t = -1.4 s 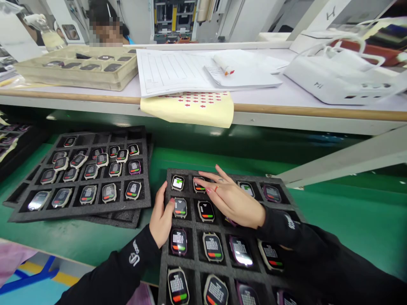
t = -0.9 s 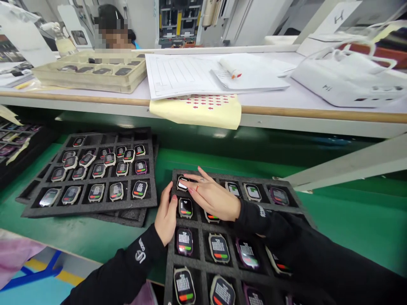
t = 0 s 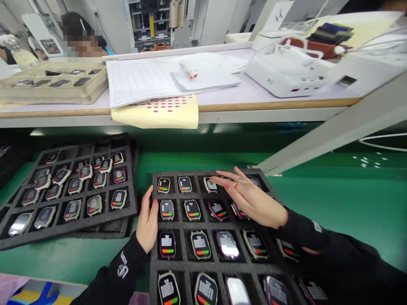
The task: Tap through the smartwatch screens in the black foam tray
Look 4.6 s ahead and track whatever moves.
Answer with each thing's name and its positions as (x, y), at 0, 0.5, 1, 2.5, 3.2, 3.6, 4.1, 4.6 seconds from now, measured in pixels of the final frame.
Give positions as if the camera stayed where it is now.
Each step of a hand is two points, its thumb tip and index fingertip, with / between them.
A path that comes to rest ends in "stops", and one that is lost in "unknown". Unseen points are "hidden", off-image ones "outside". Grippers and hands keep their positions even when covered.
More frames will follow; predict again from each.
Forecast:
black foam tray of lit smartwatches: (223, 226) (224, 226) (224, 225) (224, 224) (219, 218) (215, 211) stops
left hand: (154, 199)/(152, 187) (154, 197)/(152, 186) (153, 198)/(152, 186) (155, 197)/(152, 186) (154, 185)/(151, 176) (151, 182)/(150, 173) (162, 187)/(164, 176) (152, 185)/(152, 174)
right hand: (225, 187)/(208, 181) (227, 192)/(209, 185) (248, 187)/(228, 178) (276, 193)/(268, 178) (272, 184)/(263, 173) (266, 176)/(257, 167) (266, 175)/(259, 164) (242, 177)/(229, 165)

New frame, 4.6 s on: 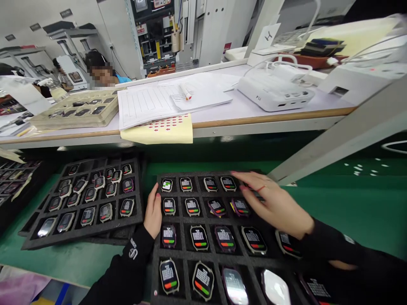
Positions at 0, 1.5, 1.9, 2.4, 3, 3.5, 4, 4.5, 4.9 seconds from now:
right hand: (243, 188)/(230, 175) (196, 201)/(188, 184) (225, 194)/(212, 180) (234, 197)/(221, 181) (240, 196)/(227, 183) (241, 192)/(226, 183) (252, 188)/(234, 181) (272, 185)/(251, 177) (280, 186)/(259, 183)

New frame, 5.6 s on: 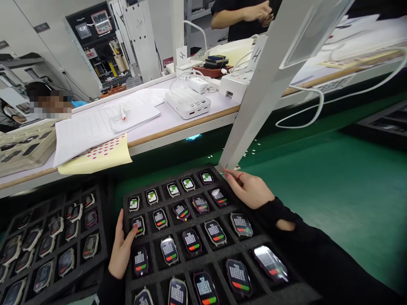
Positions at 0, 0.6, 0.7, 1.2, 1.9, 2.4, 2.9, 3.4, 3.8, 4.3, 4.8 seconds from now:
black foam tray of lit smartwatches: (186, 225) (181, 214) (181, 214) (181, 215) (181, 215) (182, 216) (182, 216) (182, 216) (181, 217) stops
right hand: (227, 176)/(221, 174) (217, 180)/(215, 175) (215, 182)/(214, 175) (220, 182)/(215, 172) (220, 182)/(219, 165) (212, 204)/(198, 189) (212, 203)/(198, 194) (196, 213)/(180, 201) (185, 215)/(167, 206) (166, 225)/(148, 213) (168, 227)/(149, 212)

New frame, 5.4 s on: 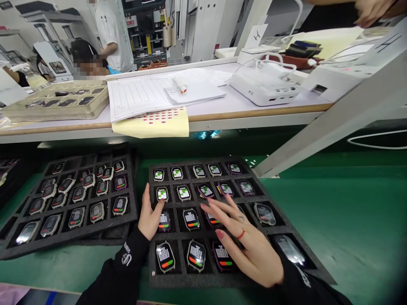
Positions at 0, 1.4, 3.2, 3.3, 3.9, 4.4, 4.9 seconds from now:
black foam tray of lit smartwatches: (209, 204) (209, 193) (201, 189) (201, 188) stops
left hand: (161, 197)/(148, 183) (164, 206)/(149, 186) (161, 201)/(145, 187) (160, 198)/(144, 186) (155, 219)/(143, 204) (157, 226)/(144, 208) (158, 221)/(146, 207)
right hand: (220, 225)/(209, 202) (212, 214)/(196, 206) unknown

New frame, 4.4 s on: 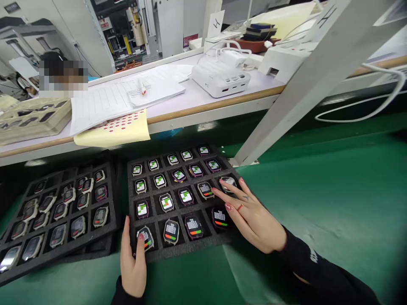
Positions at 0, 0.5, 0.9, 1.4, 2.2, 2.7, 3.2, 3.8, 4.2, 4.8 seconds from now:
black foam tray of lit smartwatches: (182, 186) (183, 185) (182, 184) (180, 171) stops
left hand: (137, 233)/(126, 217) (137, 229)/(128, 215) (136, 226)/(127, 215) (136, 207)/(128, 194) (140, 215)/(130, 197) (141, 214)/(130, 197) (139, 212)/(129, 197) (140, 213)/(130, 196) (142, 212)/(131, 195) (142, 210)/(130, 194)
right hand: (226, 205)/(208, 194) (251, 199)/(232, 189) (259, 190)/(248, 173) (243, 181)/(234, 166) (181, 228)/(167, 209) (178, 231)/(164, 209) (208, 214)/(194, 200) (206, 215)/(191, 206) (220, 210)/(205, 203) (234, 213)/(217, 202)

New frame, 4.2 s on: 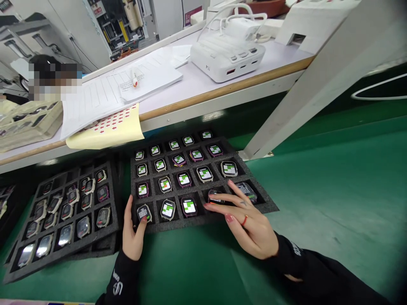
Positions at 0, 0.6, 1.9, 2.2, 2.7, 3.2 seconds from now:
left hand: (143, 212)/(132, 196) (143, 210)/(131, 194) (143, 209)/(131, 195) (144, 214)/(134, 197) (142, 225)/(134, 204) (147, 238)/(132, 216)
right hand: (226, 212)/(207, 206) (241, 215)/(222, 204) (277, 190)/(267, 174) (268, 184)/(257, 174) (263, 192)/(258, 180) (262, 197)/(258, 183)

